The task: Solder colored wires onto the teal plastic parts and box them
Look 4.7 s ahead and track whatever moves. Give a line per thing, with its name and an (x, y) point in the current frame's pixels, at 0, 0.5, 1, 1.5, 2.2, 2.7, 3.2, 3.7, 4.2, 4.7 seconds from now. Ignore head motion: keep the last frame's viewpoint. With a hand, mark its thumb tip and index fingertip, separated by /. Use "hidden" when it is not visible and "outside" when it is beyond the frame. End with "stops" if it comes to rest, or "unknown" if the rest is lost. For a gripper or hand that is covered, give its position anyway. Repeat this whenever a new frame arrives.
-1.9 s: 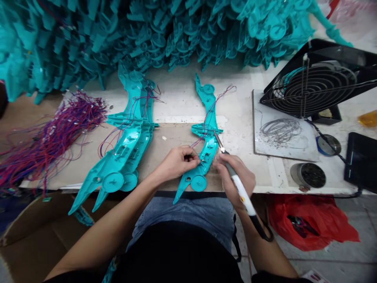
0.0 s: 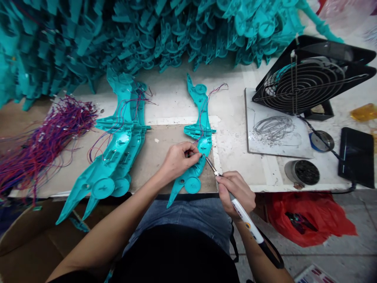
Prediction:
white soldering iron: (240, 209) (241, 209) (241, 210) (247, 208) (251, 209) (258, 207) (256, 207) (257, 206) (259, 207) (183, 172)
teal plastic part: (201, 134) (201, 134) (201, 134) (202, 134) (203, 134) (205, 137) (205, 137) (206, 136) (123, 136) (108, 128)
left hand: (200, 154)/(198, 156) (199, 154)/(198, 156) (199, 154)/(198, 156) (199, 155)/(198, 156) (201, 159)/(199, 147) (199, 179)/(187, 152) (198, 156)/(198, 158) (206, 172)/(202, 148) (121, 193)/(113, 157) (86, 138)/(92, 125)
right hand: (221, 184)/(216, 178) (222, 183)/(216, 177) (222, 183)/(216, 178) (226, 183)/(223, 176) (232, 181)/(229, 175) (242, 182)/(235, 174) (235, 181)/(229, 176) (239, 181)/(233, 174) (242, 179)/(234, 172) (166, 154)/(175, 140)

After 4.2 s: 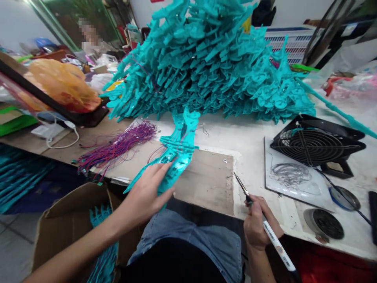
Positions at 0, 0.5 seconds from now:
white soldering iron: (268, 229) (210, 186)
teal plastic part: (185, 151) (169, 145)
left hand: (173, 185)/(176, 161) (160, 148)/(158, 141)
right hand: (255, 203)/(248, 197) (201, 169)/(207, 163)

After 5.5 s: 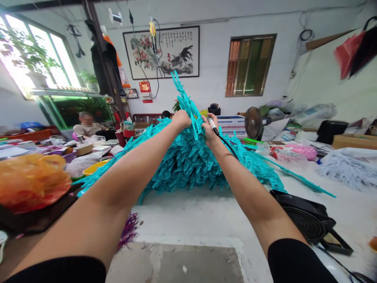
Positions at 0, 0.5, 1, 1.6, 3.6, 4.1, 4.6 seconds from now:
white soldering iron: (212, 123) (308, 248) outside outside outside outside (220, 279)
teal plastic part: (190, 112) (212, 138) outside (187, 255) outside (146, 250) (153, 244)
teal plastic part: hidden (238, 146) outside (237, 274) stops
left hand: (191, 122)/(190, 119) (215, 202)/(203, 160) outside outside/(184, 275) outside outside outside/(179, 264)
right hand: (202, 126)/(207, 115) (259, 217)/(276, 192) outside outside outside/(209, 267) outside/(197, 262) (206, 276)/(208, 253)

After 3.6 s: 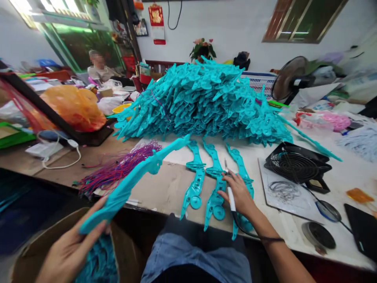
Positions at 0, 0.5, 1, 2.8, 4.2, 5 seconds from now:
white soldering iron: (230, 195) (220, 191) (227, 190) hidden (237, 172) (168, 124)
teal plastic part: (138, 173) (177, 167) (181, 165) stops
teal plastic part: (197, 168) (197, 168) (199, 167) (187, 161) stops
red and blue wire pair: hidden hidden hidden (164, 88) (162, 105) (150, 115)
left hand: (115, 219)/(115, 194) (167, 202)/(176, 190) (199, 197)/(199, 177) (152, 70)/(153, 77) (166, 95)/(163, 100) (146, 126)/(146, 125)
right hand: (220, 190)/(222, 181) (211, 189)/(212, 179) (217, 186)/(220, 177) unknown

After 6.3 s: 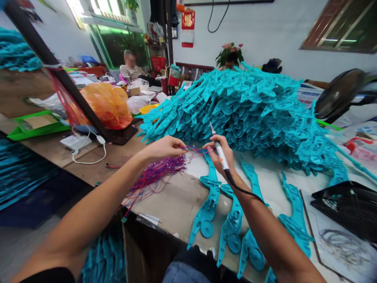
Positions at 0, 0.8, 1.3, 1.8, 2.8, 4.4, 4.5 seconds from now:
white soldering iron: (221, 153) (271, 243) (252, 236) (209, 182) (213, 206) outside outside
red and blue wire pair: (196, 149) (217, 207) (215, 217) (200, 190) (203, 190) (216, 193) (216, 192)
left hand: (187, 153)/(189, 152) (199, 192)/(194, 195) (201, 208)/(200, 205) (195, 195)/(193, 200) (202, 200)/(201, 202) (212, 217)/(204, 213) (212, 217)/(204, 212)
right hand: (208, 147)/(210, 140) (242, 221)/(242, 214) (229, 213)/(227, 210) (206, 178)/(201, 177) (205, 198)/(201, 192) (349, 282)/(336, 271) (348, 280)/(337, 271)

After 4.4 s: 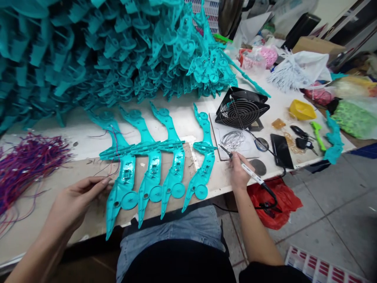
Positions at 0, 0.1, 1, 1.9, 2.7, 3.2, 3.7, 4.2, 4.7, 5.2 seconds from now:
white soldering iron: (247, 169) (247, 168) hidden (148, 195) (147, 196) (149, 189) (137, 175) (120, 174) (130, 165) (154, 178)
red and blue wire pair: (115, 151) (115, 150) (106, 143) (108, 142) (108, 143) (107, 144) (107, 142) (99, 142) (104, 142) (110, 142)
left hand: (115, 179)/(110, 180) (115, 179)/(110, 179) (110, 171)/(113, 172) (113, 174)/(116, 175) (112, 174)/(116, 175) (112, 174)/(115, 175) (111, 174)/(115, 175) (111, 174)/(115, 175) (109, 165)/(114, 166) (117, 164)/(119, 165)

